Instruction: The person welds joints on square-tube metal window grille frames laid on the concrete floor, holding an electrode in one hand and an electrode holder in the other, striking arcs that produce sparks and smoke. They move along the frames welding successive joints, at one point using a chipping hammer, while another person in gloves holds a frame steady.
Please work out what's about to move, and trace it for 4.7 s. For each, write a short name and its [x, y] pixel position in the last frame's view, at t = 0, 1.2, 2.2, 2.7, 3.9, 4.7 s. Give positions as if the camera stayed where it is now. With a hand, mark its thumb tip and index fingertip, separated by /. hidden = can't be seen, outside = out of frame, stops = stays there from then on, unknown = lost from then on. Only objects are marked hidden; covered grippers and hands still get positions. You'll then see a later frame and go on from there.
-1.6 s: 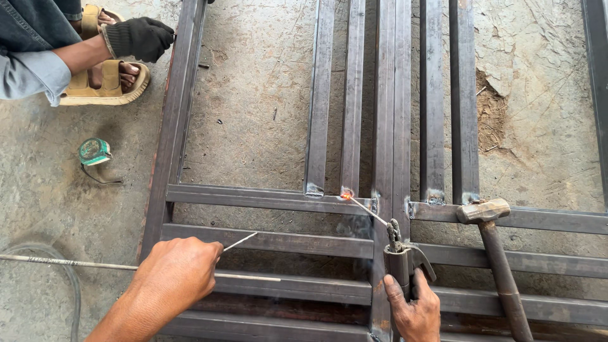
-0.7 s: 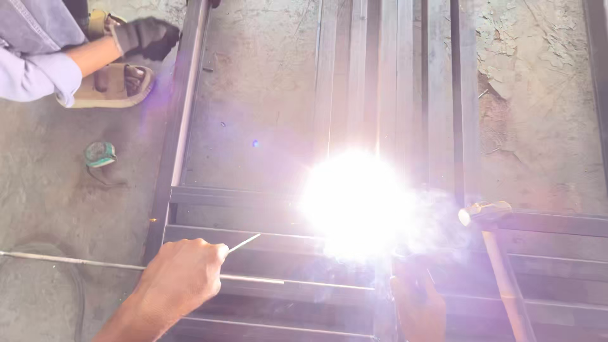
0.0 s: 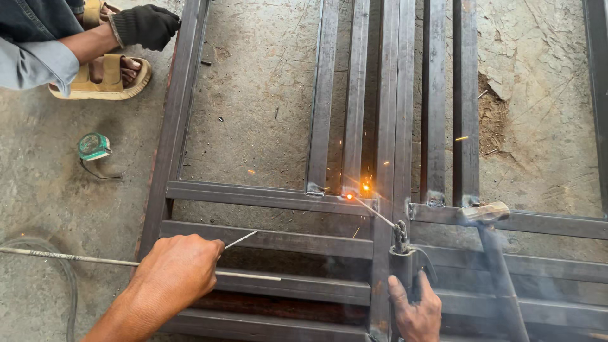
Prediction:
black electrode holder with clamped electrode: [403, 263] [403, 261] [406, 260] hidden [412, 258] [429, 313]
bunch of thin grey welding rods: [135, 264] [135, 264] [137, 262] [141, 261] [139, 261] [155, 247]
left hand: [206, 263]/[215, 255] [207, 261]/[214, 253] [209, 262]/[213, 256] [207, 265]/[211, 259] [209, 261]/[212, 256] [219, 260]/[218, 257]
right hand: [392, 279]/[410, 271] [393, 276]/[411, 269] [396, 276]/[410, 269] [400, 276]/[413, 268] [399, 275]/[415, 270] [408, 314]/[437, 299]

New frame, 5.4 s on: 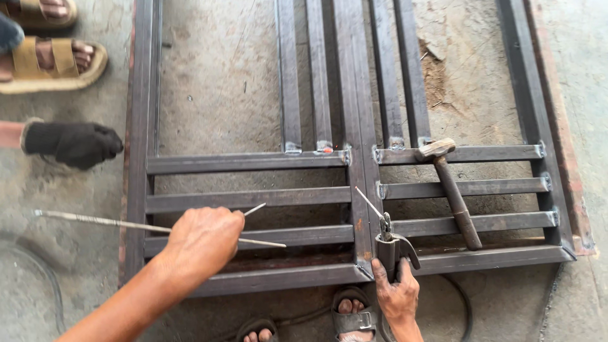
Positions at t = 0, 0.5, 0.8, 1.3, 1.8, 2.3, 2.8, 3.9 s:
black electrode holder with clamped electrode: [388, 249] [398, 254] [401, 254] [401, 254] [402, 255] [405, 258] [402, 257] [408, 258]
left hand: [228, 233]/[226, 234] [235, 235]/[232, 240] [239, 235]/[236, 241] [239, 233]/[234, 241] stops
right hand: [374, 263]/[394, 259] [383, 267]/[411, 260] [385, 267]/[407, 262] [384, 266]/[399, 262] [385, 267]/[400, 261] [388, 268]/[408, 263] [387, 268]/[401, 263] [392, 270]/[406, 263]

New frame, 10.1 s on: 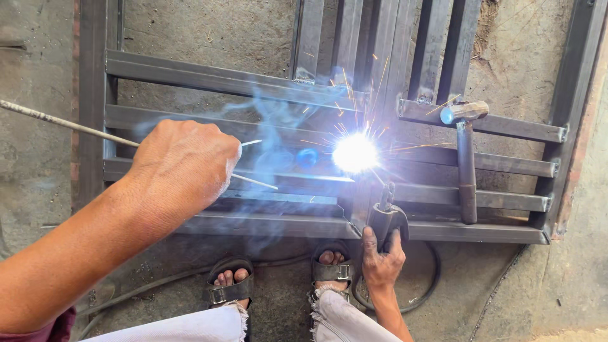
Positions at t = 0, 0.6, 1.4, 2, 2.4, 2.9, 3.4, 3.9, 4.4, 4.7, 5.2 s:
black electrode holder with clamped electrode: [382, 219] [416, 280] [373, 257] [336, 227] [332, 228] [333, 230] [335, 231] [335, 232] [336, 233] [338, 241] [336, 246]
bunch of thin grey welding rods: [133, 144] [166, 130] [202, 131] [169, 154] [153, 142] [149, 144] [146, 143] stops
left hand: [216, 168]/[208, 173] [236, 191]/[232, 194] [243, 175]/[240, 175] [225, 189]/[219, 187] [215, 182]/[210, 177] stops
right hand: [367, 229]/[380, 224] [400, 280]/[410, 268] [352, 261]/[375, 258] [322, 240]/[339, 236] [321, 241]/[331, 236] [320, 241]/[332, 236] [322, 242]/[328, 237] [321, 244]/[332, 239] [322, 246]/[334, 239] [325, 253]/[333, 246] [322, 259]/[333, 252]

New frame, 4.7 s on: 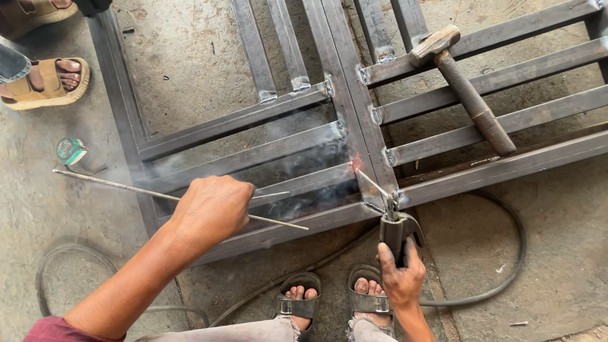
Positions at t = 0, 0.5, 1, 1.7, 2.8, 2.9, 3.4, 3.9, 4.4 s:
right hand: [382, 245]/[393, 236] [381, 252]/[395, 243] [383, 251]/[398, 240] [381, 249]/[396, 238] [382, 247]/[399, 236] [382, 247]/[397, 236] [383, 243]/[398, 233] [382, 242]/[397, 234] [387, 239]/[404, 227]

